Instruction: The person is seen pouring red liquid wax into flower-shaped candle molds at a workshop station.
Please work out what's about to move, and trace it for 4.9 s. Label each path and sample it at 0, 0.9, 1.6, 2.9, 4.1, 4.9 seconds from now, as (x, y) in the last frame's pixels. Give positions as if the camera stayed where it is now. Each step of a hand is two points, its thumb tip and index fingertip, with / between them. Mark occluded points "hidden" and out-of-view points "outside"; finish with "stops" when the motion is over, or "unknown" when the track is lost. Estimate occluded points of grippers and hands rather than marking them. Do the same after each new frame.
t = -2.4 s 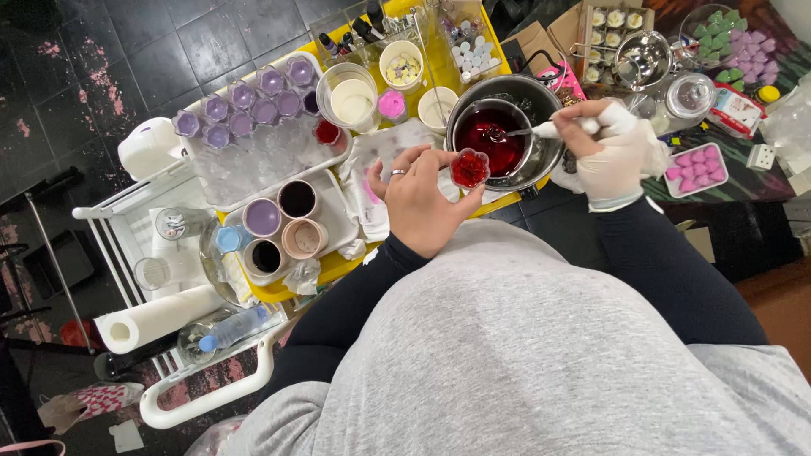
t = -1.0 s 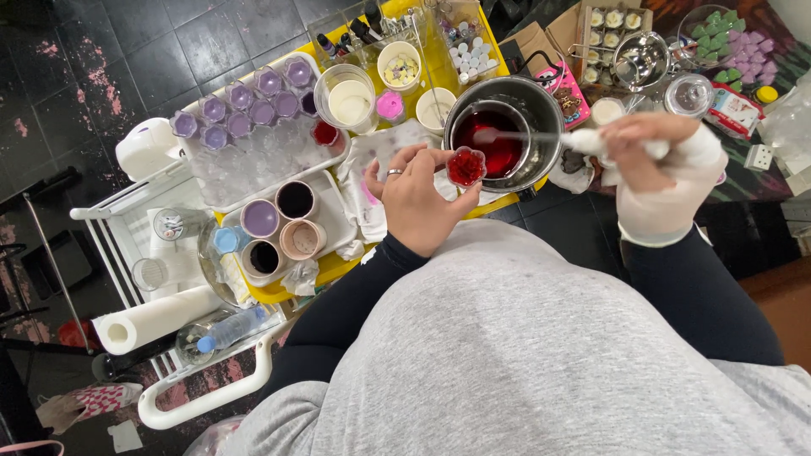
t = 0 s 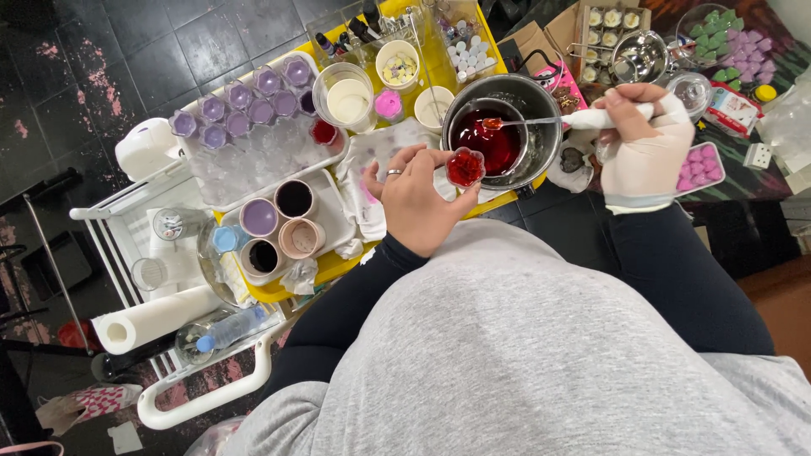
long metal spoon with white handle: (566, 119) (565, 123) (542, 132) (541, 132) (537, 170) (533, 135)
right hand: (616, 97)/(625, 90) (604, 122)/(611, 127) (579, 111)/(584, 106) (567, 126)/(570, 127) (570, 176)/(577, 179) (562, 116)/(567, 110)

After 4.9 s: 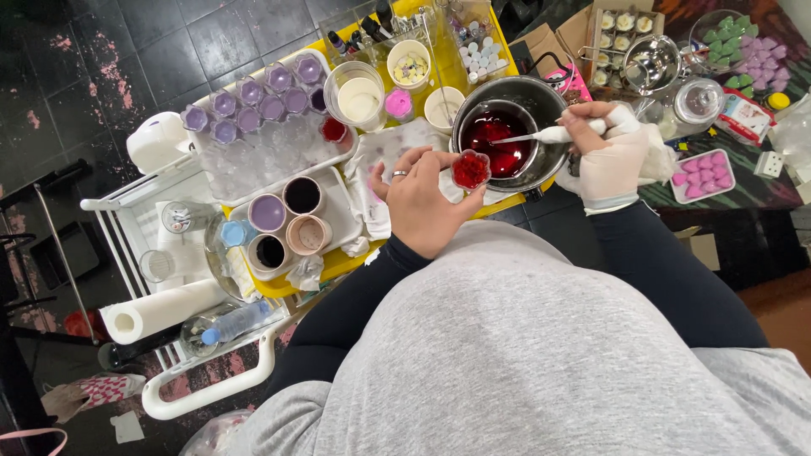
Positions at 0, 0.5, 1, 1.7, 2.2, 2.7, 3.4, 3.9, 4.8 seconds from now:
clear flower-shaped mold with red wax: (471, 170) (472, 169) (473, 169) (472, 169) (474, 169) (479, 170) (473, 168) (472, 169) (472, 144)
long metal spoon with white handle: (542, 136) (570, 127) (551, 167) (546, 136) (575, 123) (550, 170) (553, 129) (553, 130) (569, 135)
left hand: (482, 188)/(456, 164) (481, 186)/(455, 164) (481, 184)/(457, 161) (483, 186)/(457, 164) (485, 188)/(459, 163) (488, 188)/(462, 164) (483, 185)/(459, 163) (484, 186)/(458, 164) (480, 168)/(459, 134)
right hand: (572, 117)/(577, 110) (624, 105)/(634, 98) (592, 176)/(603, 182) (572, 121)/(575, 113) (628, 99)/(638, 92) (591, 170)/(597, 178) (580, 119)/(585, 114) (594, 108)/(600, 103) (610, 157)/(635, 163)

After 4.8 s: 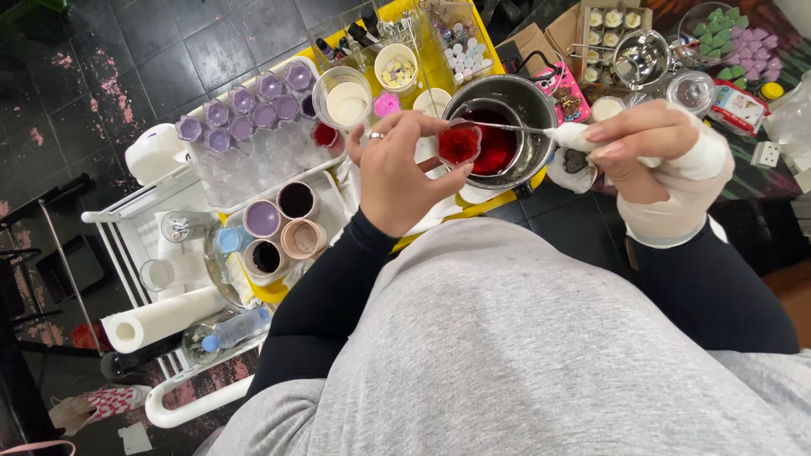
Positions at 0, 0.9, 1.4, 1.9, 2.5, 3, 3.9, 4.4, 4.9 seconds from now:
clear flower-shaped mold with red wax: (459, 144) (449, 154) (453, 161) (463, 153) (461, 156) (458, 157) (469, 155) (469, 154) (462, 157)
long metal spoon with white handle: (550, 133) (530, 126) (542, 117) (552, 130) (569, 109) (530, 129) (561, 135) (578, 125) (538, 137)
left hand: (467, 168)/(445, 135) (460, 177)/(435, 145) (464, 183)/(441, 155) (473, 174)/(449, 149) (472, 175)/(446, 151) (470, 177)/(442, 152) (480, 176)/(454, 148) (481, 177)/(454, 148) (473, 178)/(448, 152)
right hand: (591, 152)/(615, 157) (543, 120)/(546, 112) (583, 93)/(588, 88) (609, 98)/(617, 96) (621, 96)/(629, 99) (548, 115)/(552, 106) (622, 108)/(633, 99) (632, 119)/(639, 124) (563, 117)/(566, 109)

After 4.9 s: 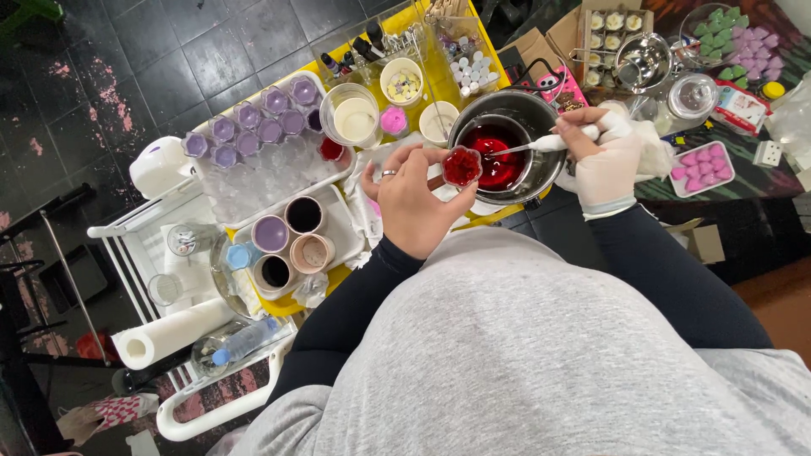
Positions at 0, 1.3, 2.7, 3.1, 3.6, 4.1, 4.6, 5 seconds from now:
clear flower-shaped mold with red wax: (461, 166) (464, 174) (301, 156) (302, 154) (301, 155) (306, 157) (303, 157) (290, 167)
long metal spoon with white handle: (537, 144) (557, 151) (549, 127) (545, 129) (544, 131) (540, 137) (532, 136) (517, 173)
left hand: (472, 187)/(447, 161) (475, 190)/(450, 163) (325, 161)/(290, 156) (325, 158)/(296, 156) (323, 160)/(295, 158) (330, 163)/(302, 158) (326, 168)/(294, 158) (382, 180)/(373, 167)
right hand: (561, 124)/(564, 116) (603, 143)/(610, 140) (588, 99)/(596, 92) (583, 101)/(590, 94) (579, 105)/(587, 94) (575, 109)/(580, 100) (569, 111)/(574, 103) (529, 184)/(528, 168)

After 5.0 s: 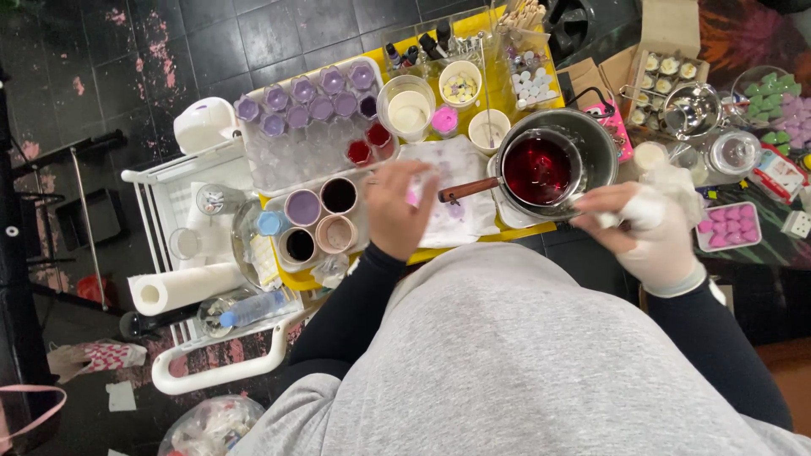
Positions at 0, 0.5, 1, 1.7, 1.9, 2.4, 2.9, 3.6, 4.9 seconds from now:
long metal spoon with white handle: (577, 200) (572, 210) (568, 202) (595, 211) (580, 211) (592, 208) (585, 201) (577, 183) (579, 181)
left hand: (437, 183)/(430, 169) (476, 209)/(480, 182) (471, 203)/(478, 182) (374, 150)/(360, 138) (377, 157)/(362, 134) (397, 150)/(371, 128) (398, 153)/(375, 126) (413, 184)/(400, 172) (442, 195)/(440, 178)
right hand: (586, 214)/(590, 198) (573, 224)/(574, 211) (567, 222)/(566, 206) (600, 227)/(603, 208) (584, 233)/(586, 215) (605, 226)/(609, 210) (589, 229)/(593, 209) (576, 208)/(577, 187) (601, 207)/(604, 203)

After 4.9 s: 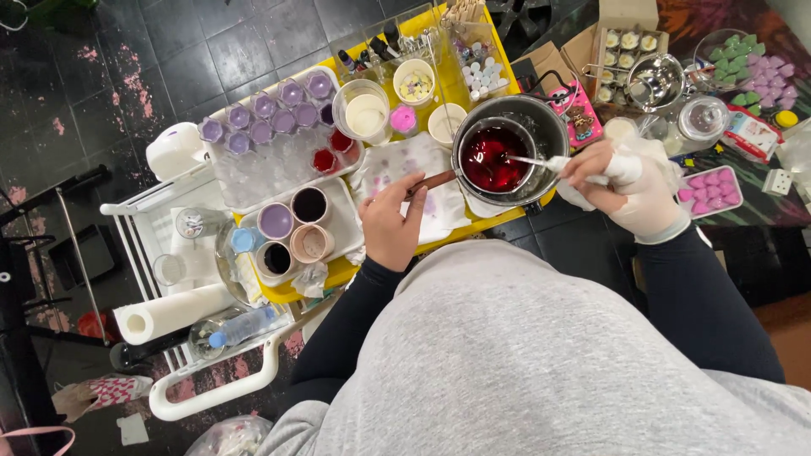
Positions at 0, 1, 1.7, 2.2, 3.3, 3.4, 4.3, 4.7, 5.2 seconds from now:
long metal spoon with white handle: (553, 163) (563, 143) (565, 171) (564, 175) (556, 180) (550, 172) (545, 168) (535, 161) (536, 159)
left hand: (423, 193)/(420, 177) (424, 196)/(420, 182) (426, 197)/(423, 182) (427, 198)/(423, 181) (425, 198)/(421, 182) (424, 198)/(421, 182) (421, 195)/(413, 173) (317, 146)/(293, 140) (316, 144)/(279, 144)
right hand: (578, 185)/(579, 181) (591, 130)/(598, 102) (579, 182)/(591, 147) (570, 185)/(582, 150) (565, 172)/(570, 151) (560, 170)/(563, 151) (556, 164)/(555, 151) (554, 161)/(552, 144) (561, 156)/(561, 136)

